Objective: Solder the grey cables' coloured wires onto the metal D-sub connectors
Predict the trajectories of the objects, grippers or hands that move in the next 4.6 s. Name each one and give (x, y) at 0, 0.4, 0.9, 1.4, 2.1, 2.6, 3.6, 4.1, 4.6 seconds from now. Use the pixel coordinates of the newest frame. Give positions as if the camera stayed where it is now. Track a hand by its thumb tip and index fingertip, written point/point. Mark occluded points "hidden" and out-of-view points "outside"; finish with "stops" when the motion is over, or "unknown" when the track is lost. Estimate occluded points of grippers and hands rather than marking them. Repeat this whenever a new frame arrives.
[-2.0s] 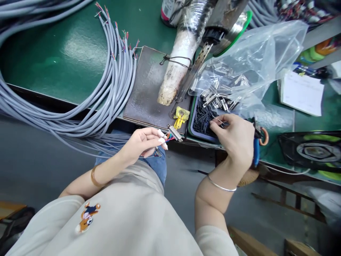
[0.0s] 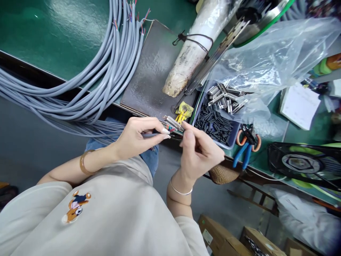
grey cable with soldered D-sub connector: (166, 129) (166, 122) (166, 114) (169, 108) stops
left hand: (169, 136)/(166, 137) (170, 129)/(162, 129) (165, 117)/(163, 121) (168, 111)/(165, 115) stops
right hand: (187, 130)/(183, 123) (186, 128)/(189, 129) (174, 124)/(175, 129) (175, 120)/(176, 124) (174, 116)/(176, 120) (174, 114)/(177, 115) (173, 114)/(175, 118) stops

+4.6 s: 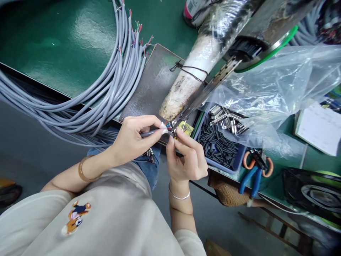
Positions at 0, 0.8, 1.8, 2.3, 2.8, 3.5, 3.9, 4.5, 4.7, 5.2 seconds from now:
grey cable with soldered D-sub connector: (167, 127) (165, 133) (162, 161) (160, 156) (160, 155) (156, 157) (150, 152) (148, 152) (150, 167) hidden
thin solder wire: (185, 124) (188, 124) (185, 134) (188, 136) (187, 134) (214, 159) (236, 169) (183, 153) (193, 156) (200, 168)
left hand: (164, 130)/(162, 134) (163, 136)/(161, 139) (164, 166)/(162, 161) (160, 167)/(149, 165) (163, 165)/(147, 166) (157, 164)/(146, 166) (149, 155)/(143, 161) (146, 157)/(141, 163) (148, 167)/(147, 167) (107, 89)/(98, 85)
right hand: (169, 137)/(170, 142) (168, 143)/(170, 146) (176, 155)/(180, 162) (176, 148)/(178, 156) (173, 147)/(176, 153) (236, 193)/(223, 182) (219, 178)/(234, 171) (180, 158)/(182, 162) (188, 161)/(193, 166) (214, 192)/(218, 189)

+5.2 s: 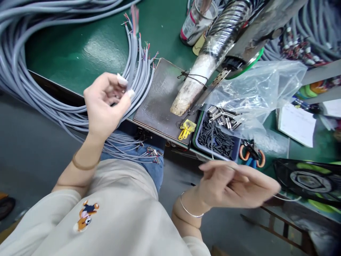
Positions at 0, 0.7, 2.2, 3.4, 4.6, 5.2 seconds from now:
grey cable with loose coloured wires: (131, 68) (171, 143) (171, 137) (172, 141) stops
left hand: (134, 90)/(127, 87) (177, 149)/(172, 150) (172, 142)/(170, 142) (171, 142)/(172, 144) (173, 147)/(175, 147) (174, 146)/(176, 146)
right hand: (226, 163)/(228, 161) (183, 141)/(181, 136) (180, 141)/(178, 143) (176, 141)/(176, 143) (178, 143)/(177, 147) (178, 143)/(178, 146)

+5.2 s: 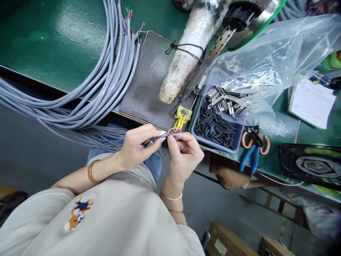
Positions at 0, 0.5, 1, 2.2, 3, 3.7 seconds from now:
grey cable with loose coloured wires: (164, 135) (163, 135) (163, 134) (164, 138) (164, 133) (157, 132)
left hand: (163, 139)/(165, 139) (163, 137)/(165, 138) (162, 137)/(165, 138) (163, 140)/(164, 142) (170, 137)/(166, 136) (167, 137)/(153, 137)

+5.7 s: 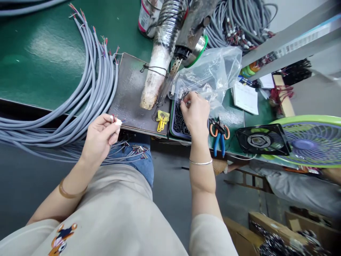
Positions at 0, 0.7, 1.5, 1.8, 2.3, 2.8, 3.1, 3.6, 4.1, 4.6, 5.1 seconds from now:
grey cable with loose coloured wires: (115, 121) (142, 129) (148, 130) (145, 125) (146, 121) (146, 119) (145, 120) (145, 121) (145, 118) (145, 121) (147, 121)
metal D-sub connector: hidden (201, 121) (161, 131) (161, 125) (158, 121) (158, 119) (156, 121) (155, 121) (156, 118) stops
left hand: (122, 126)/(116, 126) (150, 135)/(141, 133) (155, 135)/(147, 133) (153, 129)/(145, 129) (153, 123)/(146, 123) (153, 121)/(146, 122) (153, 123)/(145, 123) (153, 123)/(145, 125) (150, 120)/(145, 123) (149, 123)/(145, 125) (151, 123)/(148, 125)
right hand: (184, 102)/(181, 102) (201, 120)/(209, 125) (164, 135)/(166, 139) (164, 132)/(164, 134) (161, 130)/(162, 133) (159, 127)/(160, 131) (158, 131)/(159, 134) (159, 130)/(160, 133) (156, 127)/(158, 130) (155, 128)/(158, 132) (155, 125)/(157, 128)

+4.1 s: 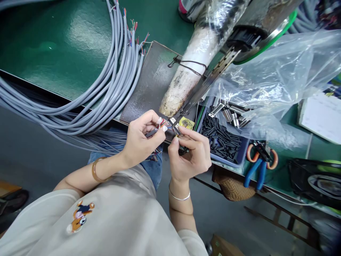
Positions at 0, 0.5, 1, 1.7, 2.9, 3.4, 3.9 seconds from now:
grey cable with loose coloured wires: (161, 124) (161, 128) (163, 129) (159, 137) (159, 132) (160, 128) (163, 126)
metal D-sub connector: (175, 127) (173, 128) (175, 128) (171, 139) (170, 129) (172, 126) (174, 126)
left hand: (167, 129)/(160, 131) (166, 131)/(159, 133) (167, 132)/(163, 134) (168, 144)/(165, 135) (166, 136)/(161, 137) (168, 131)/(163, 132) (167, 130)/(165, 132)
right hand: (173, 137)/(175, 142) (172, 139)/(173, 144) (172, 135)/(174, 139) (175, 140)/(177, 145) (172, 140)/(173, 142) (172, 135)/(174, 138) (172, 133)/(174, 135)

